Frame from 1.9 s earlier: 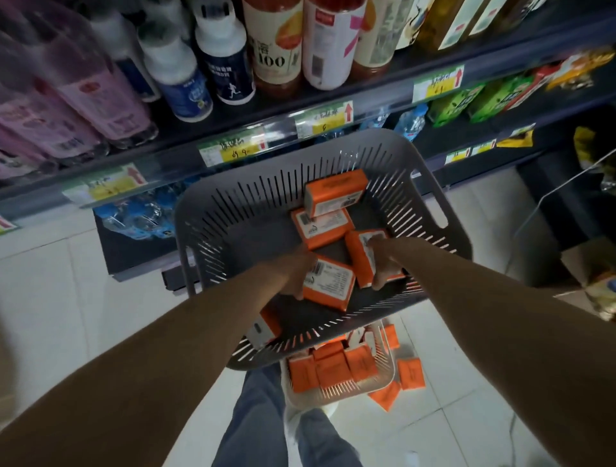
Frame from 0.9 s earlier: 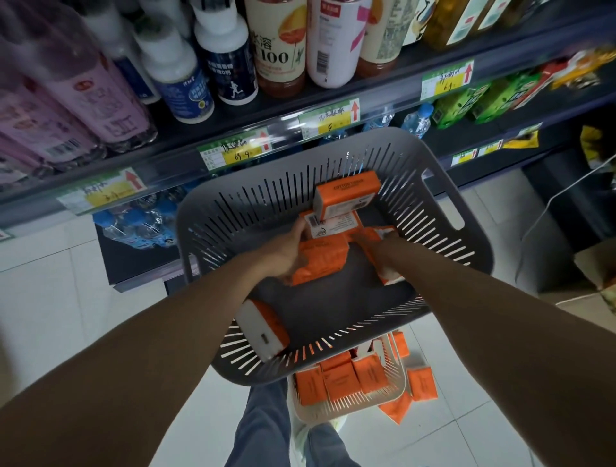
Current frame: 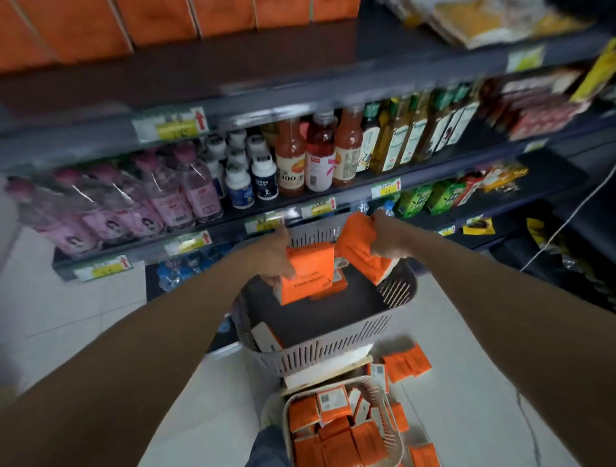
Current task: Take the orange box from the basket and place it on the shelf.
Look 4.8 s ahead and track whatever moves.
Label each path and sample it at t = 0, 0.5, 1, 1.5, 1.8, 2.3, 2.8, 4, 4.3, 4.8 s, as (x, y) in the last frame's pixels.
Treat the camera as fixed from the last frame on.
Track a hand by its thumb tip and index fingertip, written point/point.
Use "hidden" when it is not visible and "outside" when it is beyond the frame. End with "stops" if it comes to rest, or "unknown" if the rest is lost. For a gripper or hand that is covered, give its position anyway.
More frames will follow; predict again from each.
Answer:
orange tissue box: (308, 272) (235, 141) (150, 6) (161, 22) (166, 20) (157, 13) stops
orange tissue box: (364, 247) (315, 99) outside (236, 3) (226, 3) stops
orange tissue box: (267, 338) (267, 338) (267, 338) (267, 338) (267, 338) (267, 338) (267, 338) (278, 342) (285, 334) (289, 312)
left hand: (295, 278)/(291, 239) (196, 146)/(196, 106) outside (130, 6)/outside (132, 4)/outside outside (206, 37)/(200, 23) (269, 330)/(269, 332) (276, 314)/(279, 320) (277, 303)/(282, 294)
right hand: (376, 249)/(371, 214) (350, 87)/(323, 50) outside outside outside outside (269, 14)/(280, 13) (334, 268)/(338, 259) (330, 257)/(326, 240) (327, 261)/(330, 259)

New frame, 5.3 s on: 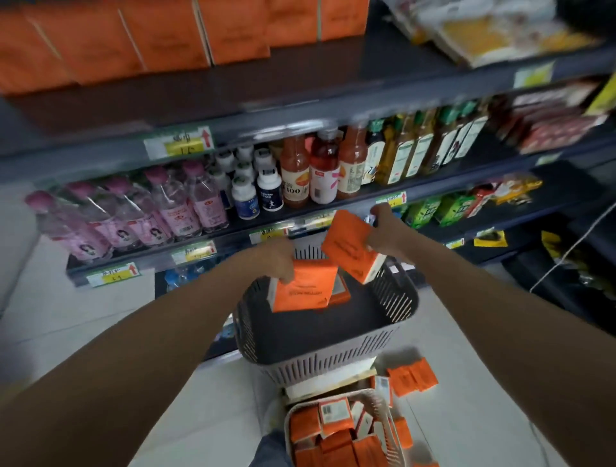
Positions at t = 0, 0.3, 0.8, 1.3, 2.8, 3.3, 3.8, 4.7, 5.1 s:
orange tissue box: (304, 286) (309, 232) (287, 65) (303, 26) (302, 17) (296, 22) stops
orange tissue box: (353, 246) (375, 194) (372, 41) (369, 17) (353, 21) stops
orange tissue box: (340, 291) (340, 291) (340, 291) (340, 291) (340, 291) (340, 291) (340, 291) (320, 291) (327, 261)
left hand: (283, 282)/(287, 273) (283, 222)/(297, 196) (256, 66)/(243, 27) (278, 9)/outside (281, 10)/outside (327, 201)/(327, 188) (298, 280)/(298, 275) (290, 288)/(293, 281) (292, 268)/(295, 263)
right hand: (368, 242)/(369, 214) (400, 188)/(388, 165) (422, 18)/outside outside (357, 16)/(367, 9) (351, 163)/(349, 158) (342, 276)/(341, 272) (326, 289)/(324, 282) (338, 249)/(334, 244)

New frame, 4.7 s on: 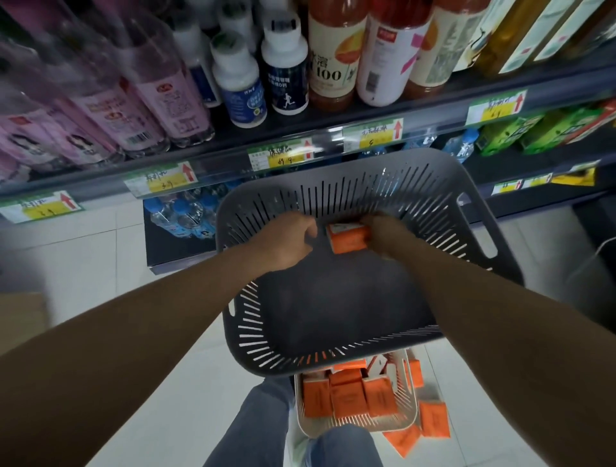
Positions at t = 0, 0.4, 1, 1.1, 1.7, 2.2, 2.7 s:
orange tissue box: (349, 237) (370, 200) outside outside outside outside outside
left hand: (311, 242)/(315, 230) (320, 228)/(324, 219) unknown
right hand: (360, 239)/(358, 227) (404, 194)/(394, 184) unknown

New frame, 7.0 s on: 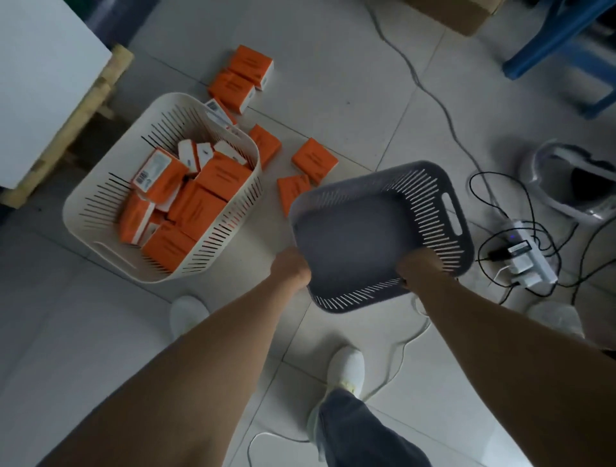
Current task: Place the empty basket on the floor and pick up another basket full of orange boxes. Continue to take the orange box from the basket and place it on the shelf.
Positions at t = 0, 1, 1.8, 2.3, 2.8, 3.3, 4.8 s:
beige plastic basket: (166, 189) (162, 190) (121, 179) hidden hidden hidden hidden
orange tissue box: (136, 218) (136, 218) (136, 218) (136, 218) (136, 218) (136, 218) outside
orange tissue box: (159, 175) (159, 175) (159, 175) (159, 175) (159, 175) (159, 175) outside
left hand: (298, 270)/(298, 267) (112, 246)/(112, 252) (17, 254)/(23, 267) unknown
right hand: (400, 263)/(399, 258) (223, 142)/(230, 123) (181, 85)/(213, 81) unknown

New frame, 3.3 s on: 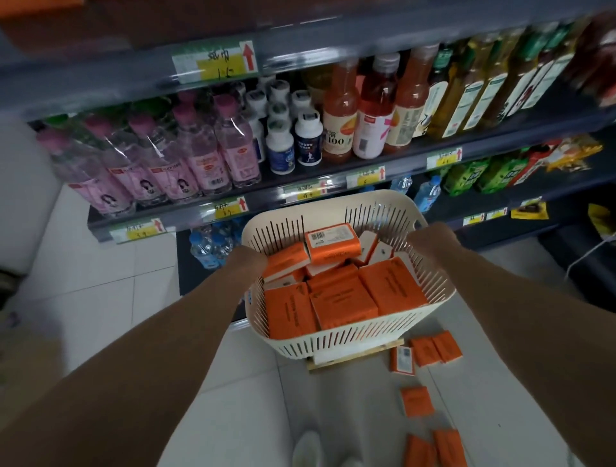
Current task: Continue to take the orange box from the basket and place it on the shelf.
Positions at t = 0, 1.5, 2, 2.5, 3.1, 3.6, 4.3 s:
orange tissue box: (286, 262) (288, 263) (290, 261) (279, 199) (220, 16) outside outside
orange tissue box: (333, 243) (325, 244) (333, 236) (340, 171) outside outside outside
left hand: (266, 261)/(257, 262) (296, 251)/(294, 253) (293, 251)/(288, 253) (265, 202)/(254, 192) outside outside outside
right hand: (410, 239)/(421, 238) (348, 248)/(339, 223) (340, 222)/(355, 223) (357, 139)/(371, 139) outside outside outside

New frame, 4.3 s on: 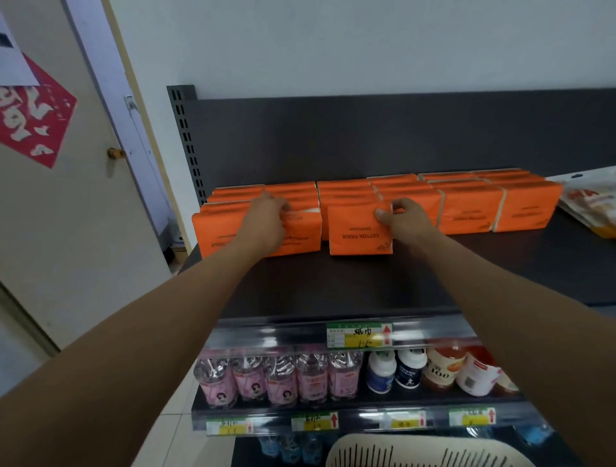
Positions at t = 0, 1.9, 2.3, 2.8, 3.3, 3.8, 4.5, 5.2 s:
orange tissue box: hidden hidden hidden hidden (411, 460) (409, 312) (416, 236) (420, 227)
orange tissue box: hidden outside outside outside outside (542, 302) (519, 228) (491, 220)
right hand: (377, 208)/(384, 204) outside outside unknown

